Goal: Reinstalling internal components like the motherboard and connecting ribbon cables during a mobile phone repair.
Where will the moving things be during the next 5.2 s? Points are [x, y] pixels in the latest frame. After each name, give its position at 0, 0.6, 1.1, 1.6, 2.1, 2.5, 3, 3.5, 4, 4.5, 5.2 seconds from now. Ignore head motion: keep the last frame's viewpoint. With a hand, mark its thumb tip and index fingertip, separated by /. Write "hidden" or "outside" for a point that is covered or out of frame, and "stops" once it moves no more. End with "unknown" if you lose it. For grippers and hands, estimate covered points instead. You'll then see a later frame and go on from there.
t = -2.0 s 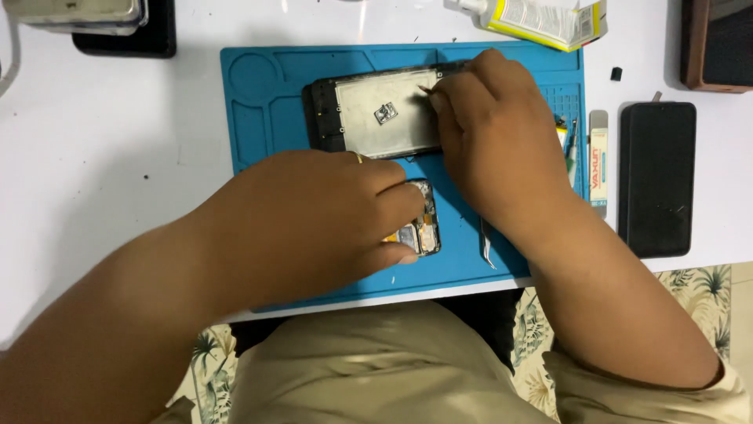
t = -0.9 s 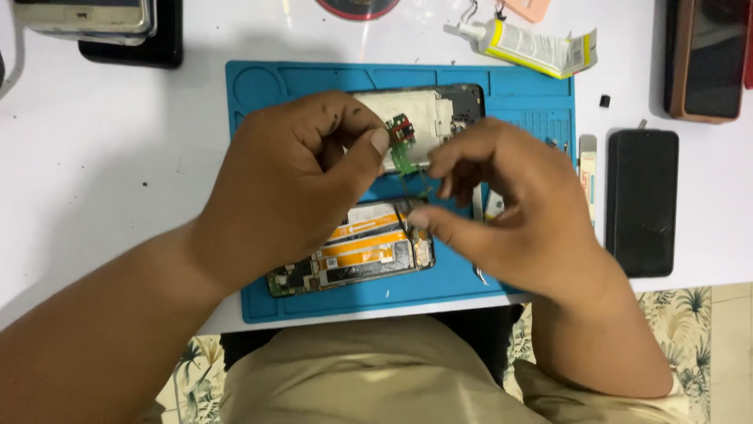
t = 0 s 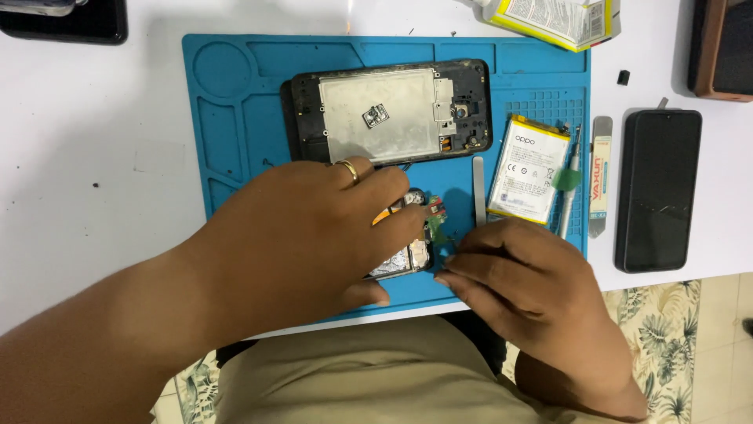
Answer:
small green circuit board: [437, 228] [424, 223] [422, 224] [422, 215] [421, 225] [421, 228] [421, 228] [429, 229] [468, 209] [461, 214] [461, 214]
left hand: [377, 303]/[417, 217] [375, 303]/[396, 215] [372, 303]/[391, 217] [369, 301]/[437, 226] [379, 292]/[378, 251] [361, 230]/[359, 246] [362, 230]/[358, 245] [364, 226]/[358, 245] [348, 225]/[358, 244] [344, 217]/[352, 246] [379, 233]/[378, 252]
right hand: [443, 282]/[451, 269] [427, 278]/[422, 256] [423, 284]/[429, 260] [430, 275]/[422, 257] [433, 273]/[428, 258] [435, 280]/[426, 254] [436, 273]/[423, 248] [435, 275]/[424, 246] [469, 256]/[465, 224] [487, 149]/[472, 134] [456, 184]/[440, 180]

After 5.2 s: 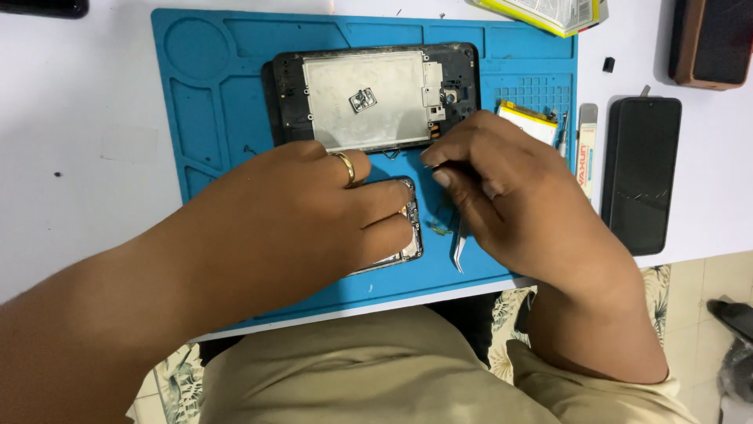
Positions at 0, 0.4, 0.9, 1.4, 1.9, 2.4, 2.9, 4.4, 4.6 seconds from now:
small green circuit board: [440, 225] hidden hidden hidden hidden [456, 197] [436, 223] [405, 218] [403, 222]
tiny round vibration motor: [428, 166] [403, 184] hidden hidden hidden [401, 186] stops
left hand: [368, 220]/[367, 239] [325, 214]/[353, 238] [326, 210]/[350, 237] [332, 205]/[342, 238] [337, 205]/[342, 240] [333, 217]/[342, 238] [327, 209]/[343, 236] [344, 211]/[340, 240] [338, 209]/[333, 244]
right hand: [447, 168]/[431, 164] [422, 187]/[408, 183] [416, 186]/[393, 177] [427, 202]/[400, 188] [419, 203]/[403, 189] [452, 229]/[463, 162] [449, 201]/[446, 192] [421, 209]/[409, 184] [421, 217]/[400, 204]

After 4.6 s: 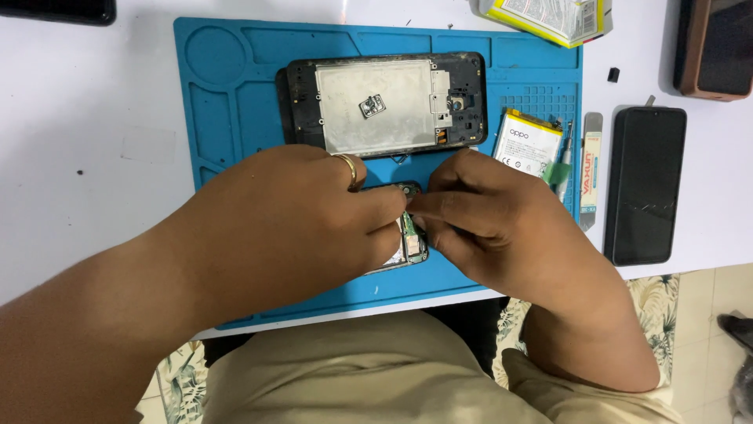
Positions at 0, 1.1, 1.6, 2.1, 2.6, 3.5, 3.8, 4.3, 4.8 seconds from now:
left hand: [346, 212]/[340, 245] [342, 211]/[345, 250] [350, 203]/[354, 240] [359, 210]/[359, 231] [362, 214]/[383, 225] [362, 215]/[366, 233] stops
right hand: [426, 220]/[405, 208] [437, 226]/[420, 212] [434, 243]/[419, 241] [459, 257]/[431, 249] [434, 283]/[424, 258] [440, 272]/[413, 250] [432, 275]/[414, 247] [435, 272]/[414, 245] [442, 275]/[424, 257]

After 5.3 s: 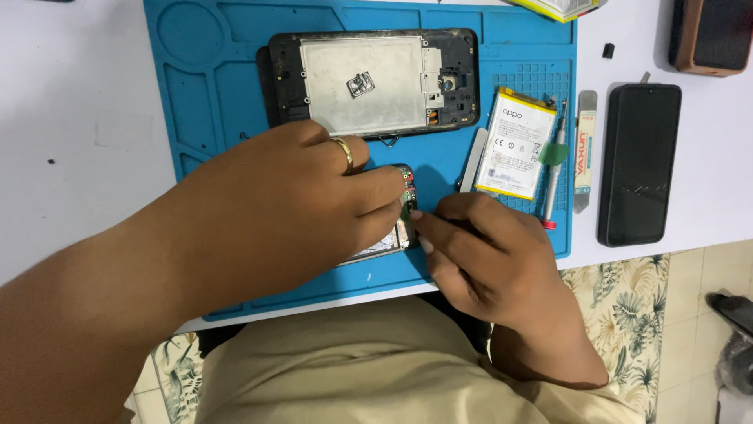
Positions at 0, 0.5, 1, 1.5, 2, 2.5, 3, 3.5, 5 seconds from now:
left hand: [358, 193]/[341, 216] [356, 198]/[343, 220] [356, 201]/[347, 218] [349, 195]/[345, 217] [349, 197]/[348, 218] [353, 195]/[352, 206] [355, 196]/[352, 203] [344, 200]/[340, 212] [338, 202]/[348, 212]
right hand: [430, 236]/[416, 218] [424, 240]/[403, 222] [425, 234]/[405, 221] [420, 235]/[404, 222] [425, 234]/[405, 226] [423, 234]/[410, 207] [405, 228]/[402, 186] [398, 230]/[395, 184] [432, 215]/[427, 183]

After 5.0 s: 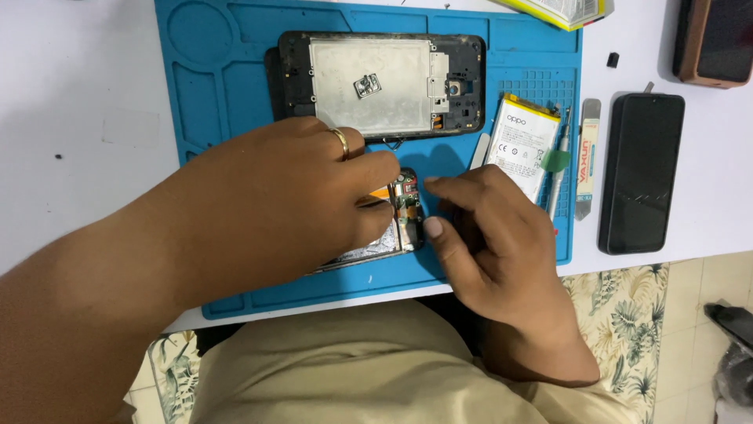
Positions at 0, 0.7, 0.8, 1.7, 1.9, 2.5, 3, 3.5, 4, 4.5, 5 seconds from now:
left hand: [343, 204]/[352, 214] [345, 209]/[349, 222] [340, 211]/[353, 224] [351, 211]/[371, 219] [354, 207]/[375, 218] [353, 212]/[384, 211] [352, 205]/[358, 216] [369, 212]/[337, 223] [376, 219]/[347, 223] [367, 241]/[361, 233] [362, 219]/[370, 220]
right hand: [436, 219]/[432, 187] [430, 221]/[428, 197] [430, 222]/[428, 198] [438, 225]/[417, 214] [437, 228]/[414, 214] [448, 224]/[425, 217] [443, 225]/[427, 212] [439, 226]/[427, 207] [419, 233]/[421, 217] [575, 215]/[572, 196] [507, 241]/[521, 225]

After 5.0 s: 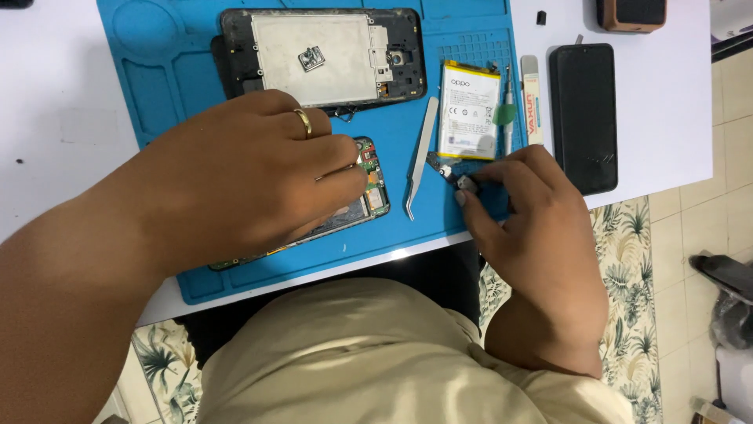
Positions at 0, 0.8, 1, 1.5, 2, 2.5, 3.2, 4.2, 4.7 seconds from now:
black and silver loudspeaker module: [454, 177] [479, 187] [482, 191] [474, 157] [420, 144] [388, 173] [378, 173] [373, 167] [374, 167]
left hand: [327, 184]/[335, 184] [337, 166]/[346, 183] [334, 174]/[400, 178] [348, 178]/[395, 182] [341, 169]/[394, 160] [340, 165]/[327, 191] [313, 170]/[325, 189] [322, 175]/[330, 188] [319, 169]/[321, 189]
right hand: [469, 191]/[480, 175] [512, 193]/[504, 190] [505, 207]/[503, 192] [517, 177]/[520, 166] [438, 181]/[442, 168] [399, 212]/[401, 200] [384, 212]/[391, 205] [376, 216]/[377, 192] [381, 218]/[381, 188]

